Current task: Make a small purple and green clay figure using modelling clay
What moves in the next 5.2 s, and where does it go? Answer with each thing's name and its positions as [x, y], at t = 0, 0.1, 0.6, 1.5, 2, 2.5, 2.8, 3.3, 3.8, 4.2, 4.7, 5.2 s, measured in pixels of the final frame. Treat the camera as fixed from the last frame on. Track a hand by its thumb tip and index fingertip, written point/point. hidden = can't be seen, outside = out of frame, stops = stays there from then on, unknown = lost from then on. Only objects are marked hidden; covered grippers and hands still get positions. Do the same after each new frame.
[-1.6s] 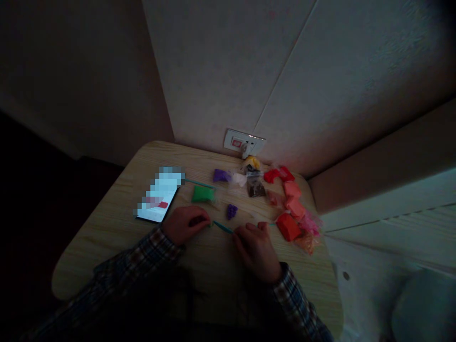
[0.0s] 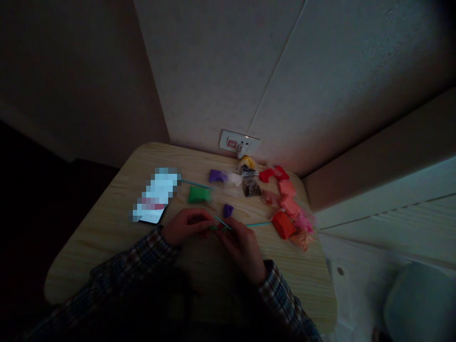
teal plastic clay knife: [227, 225] [231, 222] [249, 214] [248, 211] [239, 215] [238, 215] [237, 215] [237, 216] [215, 233] [215, 237] [212, 238] [212, 240]
small green clay leaf: [216, 229] [219, 226] [233, 215] stops
small green clay strip: [211, 224] [211, 224] [212, 225] [208, 227] [209, 228] [207, 230] [206, 231] [204, 233] stops
left hand: [216, 226]/[212, 226] [216, 225]/[211, 225] [211, 226]/[211, 228] [205, 223]/[208, 221] [205, 231]/[210, 225] [206, 230]/[209, 227] [208, 230]/[209, 230] [201, 233]/[202, 235] [195, 239]/[196, 238] [196, 241]/[199, 238] [199, 250]/[202, 238] [199, 251]/[202, 238]
right hand: [218, 232]/[217, 232] [224, 228]/[223, 229] [246, 215]/[242, 219] [250, 216]/[243, 219] [241, 220]/[237, 220] [239, 220]/[234, 221] [237, 221]/[232, 222] [240, 221]/[235, 219] [222, 236]/[221, 240] [221, 240]/[218, 245] [219, 244]/[215, 250] [216, 247]/[213, 253]

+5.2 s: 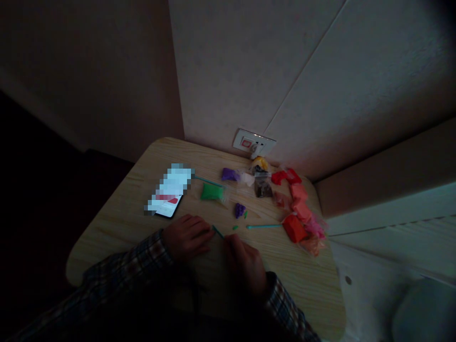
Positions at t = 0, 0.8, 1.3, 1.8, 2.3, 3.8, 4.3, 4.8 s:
teal plastic clay knife: [223, 237] [230, 230] [229, 231] [234, 225] [232, 232] [220, 240] stops
left hand: [210, 247]/[213, 234] [209, 244]/[213, 234] [209, 243]/[215, 234] [209, 233]/[215, 225] [214, 233]/[215, 232] [211, 242]/[211, 236] stops
right hand: [228, 244]/[223, 249] [236, 236]/[232, 241] [235, 235]/[231, 240] [241, 230]/[238, 230] [239, 238]/[236, 237] [227, 248]/[221, 258] stops

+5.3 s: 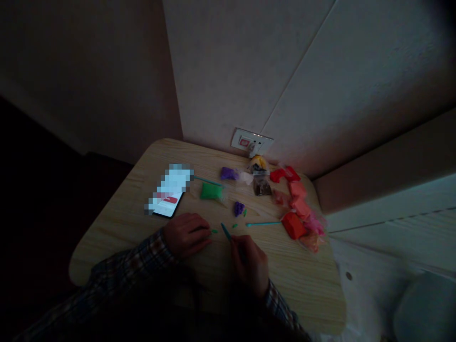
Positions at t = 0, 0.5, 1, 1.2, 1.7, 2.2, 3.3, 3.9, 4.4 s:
teal plastic clay knife: [229, 237] [231, 233] [233, 233] [234, 233] stops
left hand: [211, 239]/[210, 235] [211, 241]/[211, 237] [214, 235]/[213, 231] [212, 235]/[214, 228] [210, 227]/[208, 229] [211, 226]/[211, 228] [213, 229]/[215, 228] [215, 231]/[215, 231] [216, 224]/[213, 227]
right hand: [235, 243]/[231, 245] [236, 240]/[233, 234] [238, 241]/[234, 234] [239, 240]/[235, 233] [240, 240]/[236, 233] stops

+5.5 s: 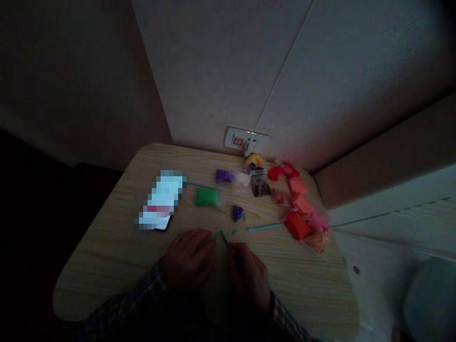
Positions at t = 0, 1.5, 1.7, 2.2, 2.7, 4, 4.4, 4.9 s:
right hand: [235, 253]/[228, 251] [234, 250]/[227, 250] [233, 250]/[227, 253] [232, 250]/[226, 253] [232, 252]/[226, 259] [227, 251]/[223, 259] [236, 246]/[232, 248] [236, 246]/[231, 250]

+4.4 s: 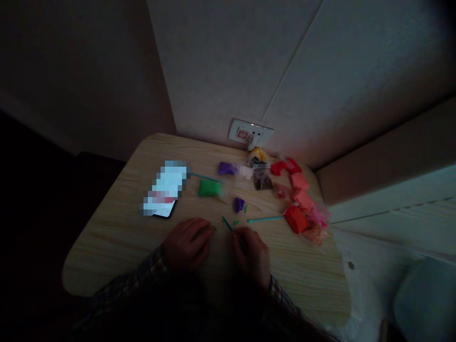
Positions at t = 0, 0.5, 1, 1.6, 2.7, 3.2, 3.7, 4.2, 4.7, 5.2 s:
teal plastic clay knife: [231, 228] [230, 230] [231, 233] [231, 234] [228, 233] [231, 233] [227, 236] [225, 235] stops
left hand: [207, 239]/[214, 230] [205, 238]/[215, 226] [213, 243]/[223, 228] [207, 239]/[218, 228] [211, 240]/[218, 233] [211, 240]/[221, 229] [209, 236]/[215, 230] stops
right hand: [237, 235]/[232, 237] [236, 236]/[231, 239] [238, 240]/[232, 245] [238, 240]/[232, 244] [236, 241]/[231, 243] [237, 241]/[232, 242] [236, 242]/[229, 246] [232, 239]/[226, 245] stops

